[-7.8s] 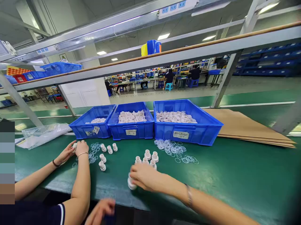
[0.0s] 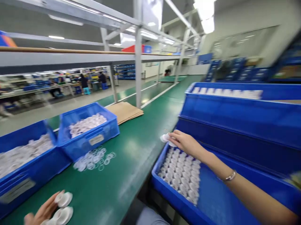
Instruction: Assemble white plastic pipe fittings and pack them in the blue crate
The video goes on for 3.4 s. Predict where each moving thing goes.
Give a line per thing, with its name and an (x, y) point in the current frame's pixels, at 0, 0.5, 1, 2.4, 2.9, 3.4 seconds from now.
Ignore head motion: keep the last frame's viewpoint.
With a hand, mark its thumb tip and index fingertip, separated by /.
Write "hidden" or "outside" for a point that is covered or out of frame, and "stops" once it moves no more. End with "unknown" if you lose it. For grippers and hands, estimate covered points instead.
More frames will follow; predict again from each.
pair of white flanged pipe fittings: (168, 140) (211, 174) hidden (207, 170) stops
pair of white flanged pipe fittings: (64, 207) (64, 207) (64, 207) (193, 151) (209, 185) (202, 181)
right hand: (170, 141)/(168, 140) (215, 173)/(209, 169) (191, 162)/(187, 159) (195, 151)/(193, 150) (212, 185)/(207, 184) (201, 180)/(199, 180)

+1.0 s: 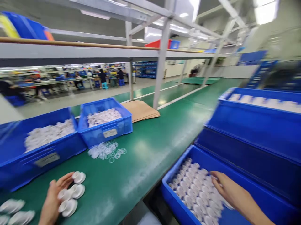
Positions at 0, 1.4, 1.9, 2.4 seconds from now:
pair of white flanged pipe fittings: (78, 184) (215, 167) (229, 210) (222, 204)
right hand: (210, 179)/(206, 175) (219, 168)/(215, 166) (235, 213)/(227, 209) (221, 202)/(217, 202)

